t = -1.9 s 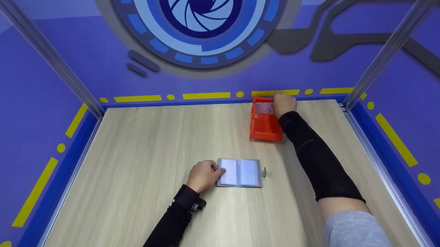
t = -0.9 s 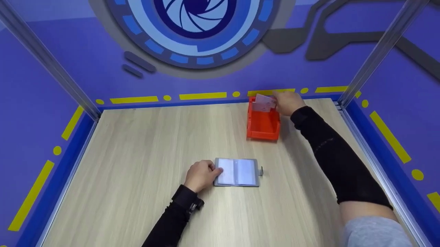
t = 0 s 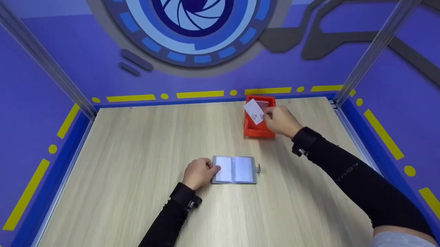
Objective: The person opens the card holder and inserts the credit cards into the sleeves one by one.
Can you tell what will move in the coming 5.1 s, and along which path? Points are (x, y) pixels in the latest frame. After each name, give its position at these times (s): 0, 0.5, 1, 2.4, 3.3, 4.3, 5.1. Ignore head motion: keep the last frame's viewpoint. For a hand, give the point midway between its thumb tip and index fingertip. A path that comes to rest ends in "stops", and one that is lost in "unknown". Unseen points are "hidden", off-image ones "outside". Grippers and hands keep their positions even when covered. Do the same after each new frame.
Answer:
pale pink credit card: (254, 111) (242, 142) (237, 160) (230, 166) (224, 167) stops
right hand: (265, 120) (255, 149) (252, 167) (244, 174) (237, 179) (240, 169) (248, 161)

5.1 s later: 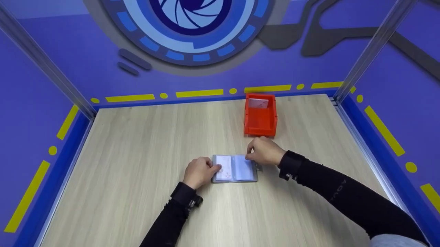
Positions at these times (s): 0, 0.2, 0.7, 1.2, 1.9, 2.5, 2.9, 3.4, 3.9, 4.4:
right hand: (249, 160) (249, 161) (247, 160) (248, 161) (245, 157) (232, 157) (226, 160) (225, 161) (228, 160) (243, 134)

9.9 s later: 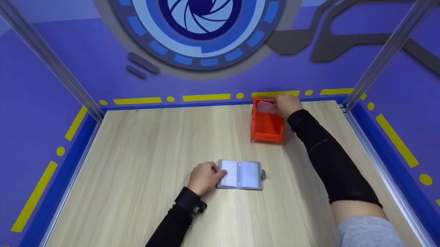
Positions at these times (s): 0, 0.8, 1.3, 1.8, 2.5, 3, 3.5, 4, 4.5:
pale pink credit card: (267, 108) (271, 98) (262, 117) (253, 143) (247, 166) (246, 172) (243, 171) (242, 172) (239, 173)
right hand: (277, 108) (278, 108) (273, 127) (265, 152) (260, 174) (260, 179) (255, 179) (255, 181) (252, 182)

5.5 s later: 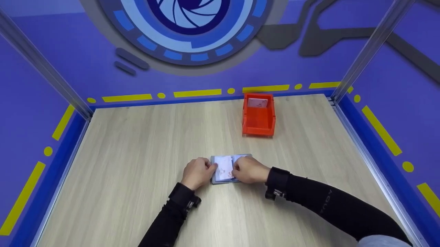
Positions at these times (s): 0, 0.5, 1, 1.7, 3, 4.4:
right hand: (239, 176) (237, 176) (233, 177) (240, 161) (244, 160) (238, 156)

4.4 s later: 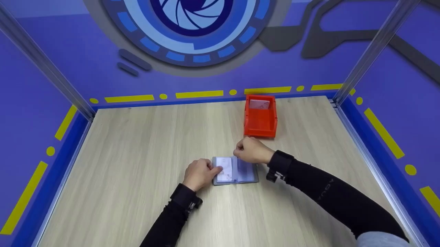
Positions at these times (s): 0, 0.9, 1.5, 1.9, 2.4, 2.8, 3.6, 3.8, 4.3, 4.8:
right hand: (240, 158) (226, 162) (225, 162) (227, 163) (229, 157) (243, 138) (271, 105) (271, 105) (270, 102) (270, 97)

